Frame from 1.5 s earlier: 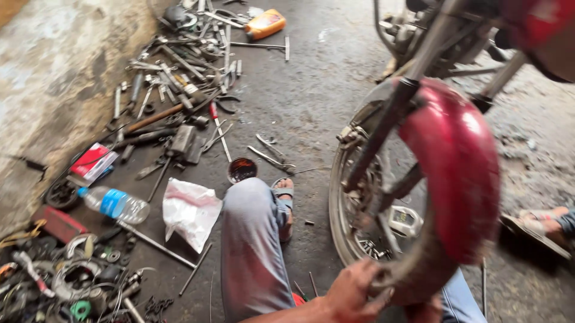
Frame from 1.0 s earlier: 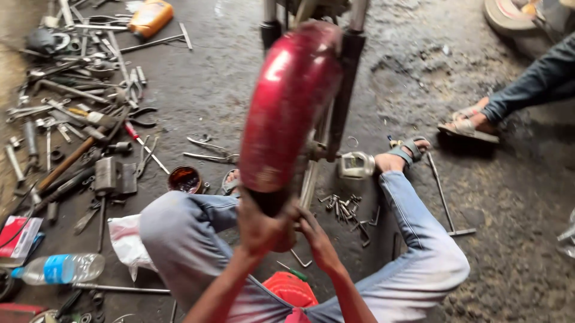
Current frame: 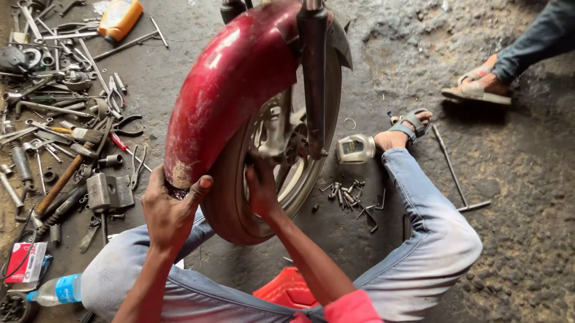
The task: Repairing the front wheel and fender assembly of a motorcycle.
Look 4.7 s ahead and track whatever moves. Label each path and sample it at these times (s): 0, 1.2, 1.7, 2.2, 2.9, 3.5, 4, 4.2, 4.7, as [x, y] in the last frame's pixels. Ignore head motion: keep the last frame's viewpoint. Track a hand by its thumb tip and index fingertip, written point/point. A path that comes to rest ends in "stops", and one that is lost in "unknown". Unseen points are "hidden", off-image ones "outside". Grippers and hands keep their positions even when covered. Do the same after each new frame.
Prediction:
red front fender with fork: [229, 85] [228, 93] [226, 93] [227, 98] [219, 101] [216, 102] [222, 106] [220, 107] [218, 109]
left hand: [210, 179]/[182, 167] [210, 180]/[183, 163] [210, 177]/[181, 159] [227, 185]/[185, 159] [231, 184]/[182, 156] [235, 183]/[173, 159] [234, 182]/[179, 161] [233, 180]/[179, 159] [230, 177]/[180, 159]
right hand: [250, 168]/[245, 154] [251, 152]/[273, 118] [238, 175]/[259, 140] [237, 184]/[253, 149] [223, 209]/[245, 166] [223, 236]/[248, 198] [290, 139]/[336, 112] [269, 118]/[337, 78] [274, 101]/[333, 61]

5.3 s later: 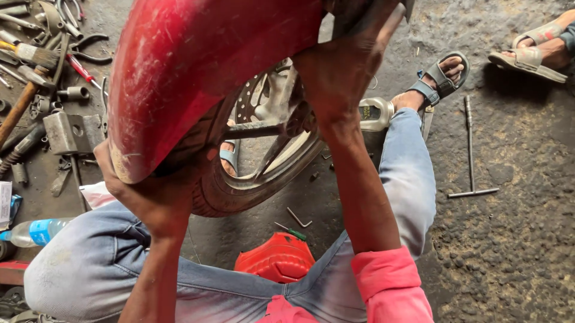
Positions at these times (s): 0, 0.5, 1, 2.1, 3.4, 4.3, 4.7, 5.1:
motorcycle front wheel: [265, 135] [264, 133] [270, 133] [255, 113] [274, 121] [288, 125] [285, 131] [303, 136]
red front fender with fork: [198, 63] [204, 61] [198, 52] [198, 55] [198, 55] [198, 55] [198, 55] [218, 51]
grey cut-open plastic oil bottle: [375, 114] [375, 114] [375, 114] [370, 111] [388, 123] [414, 144] [463, 172] [463, 172]
left hand: [217, 157]/[137, 136] [217, 153]/[138, 132] [211, 160]/[123, 130] [242, 218]/[217, 212] [212, 216]/[159, 198] [197, 201]/[126, 171] [169, 207]/[75, 149] [206, 178]/[131, 74]
right hand: [306, 19]/outside [308, 16]/outside [409, 35]/[407, 28] [384, 98]/[392, 105] [362, 121]/[390, 119] [361, 133]/[380, 134] [383, 108]/[385, 120] [393, 29]/[371, 27]

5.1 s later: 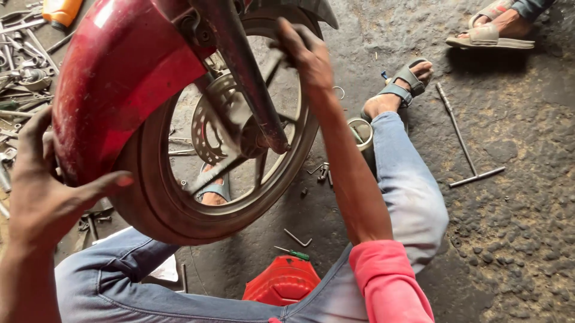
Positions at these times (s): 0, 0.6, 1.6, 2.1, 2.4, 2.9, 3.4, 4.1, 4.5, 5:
motorcycle front wheel: [225, 135] [218, 131] [220, 131] [219, 134] [222, 132] [222, 134] [222, 139] [205, 173] [213, 214] [259, 168]
red front fender with fork: [126, 76] [120, 77] [124, 81] [123, 80] [127, 80] [129, 75] [138, 72] [138, 69] [133, 130] [201, 83]
left hand: [128, 182]/[50, 106] [152, 184]/[63, 103] [150, 179]/[65, 110] [152, 185]/[58, 113] [151, 183]/[62, 111] [150, 181]/[65, 111] [152, 184]/[69, 116] outside outside outside
right hand: [288, 29]/[278, 33] [221, 31]/[229, 12] [222, 34]/[222, 18] [254, 15]/[235, 10] [272, 12]/[243, 12] [289, 8]/[237, 16] [275, 14]/[226, 17] [264, 44]/[244, 45] [220, 112]/[221, 99] [280, 82]/[282, 79]

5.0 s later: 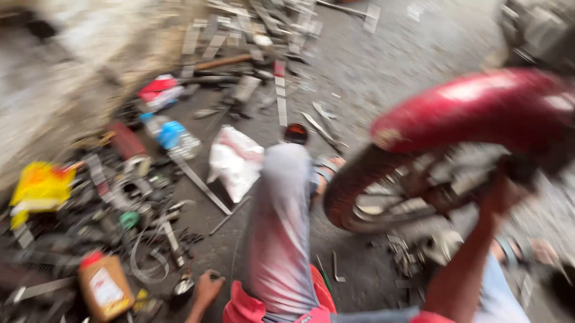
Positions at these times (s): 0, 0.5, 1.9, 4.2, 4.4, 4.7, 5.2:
motorcycle front wheel: [413, 184] [403, 171] [419, 239] stops
red front fender with fork: [472, 108] [436, 103] [516, 161] hidden hidden hidden [536, 177]
long steel ring spanner: hidden hidden hidden [315, 15] [313, 25] outside outside
left hand: [224, 278]/[218, 275] [230, 256]/[226, 251] [258, 184]/[239, 174] unknown
right hand: [504, 159]/[511, 159] [546, 163]/[508, 148] [452, 171]/[486, 156] [315, 48]/[325, 40] [316, 37]/[326, 43] [318, 5]/[328, 1] [479, 142]/[472, 143]

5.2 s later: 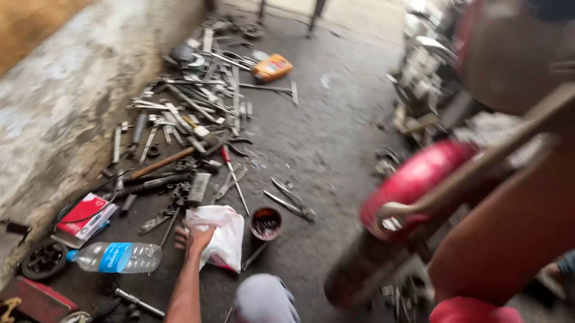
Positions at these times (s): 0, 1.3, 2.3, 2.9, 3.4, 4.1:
motorcycle front wheel: [368, 260] [377, 222] [374, 240] [369, 246] [362, 259] [360, 236]
red front fender with fork: [418, 184] [425, 170] [431, 176] [426, 177] [417, 192] [404, 173]
long steel ring spanner: [476, 161] [412, 264] [433, 265] [415, 275] [405, 283] [458, 241]
left hand: [217, 225]/[181, 220] [347, 181]/[357, 179] [380, 222]/[376, 208] [384, 249]/[377, 220] [377, 268]/[367, 245] [353, 237]/[352, 210]
right hand: [374, 166]/[371, 168] [397, 270]/[413, 264] [388, 277]/[417, 271] [385, 288]/[405, 286] [385, 297]/[403, 288] [469, 230]/[479, 230]

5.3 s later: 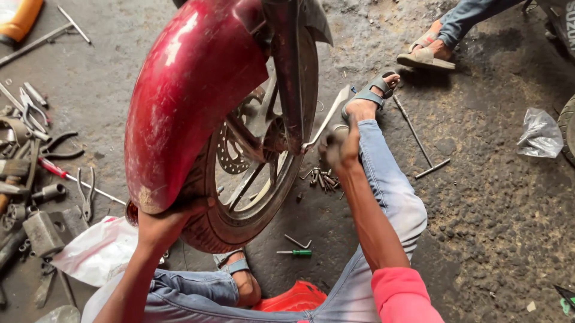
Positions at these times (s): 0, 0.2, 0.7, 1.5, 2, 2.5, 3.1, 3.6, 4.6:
motorcycle front wheel: [252, 161] [248, 158] [245, 159] [248, 155] [251, 152] [247, 152] [248, 150] [245, 157] [248, 152]
long steel ring spanner: [329, 117] [307, 103] [327, 90] [307, 182] [305, 187] [296, 189] [310, 165] [319, 87] [318, 138]
right hand: [357, 117]/[320, 124] [349, 135]/[316, 129] [351, 115]/[313, 109] [323, 155]/[308, 173] [322, 150]/[301, 166] [329, 153]/[311, 151] [322, 146]/[316, 165] [340, 131]/[320, 127] [314, 134]/[308, 149]

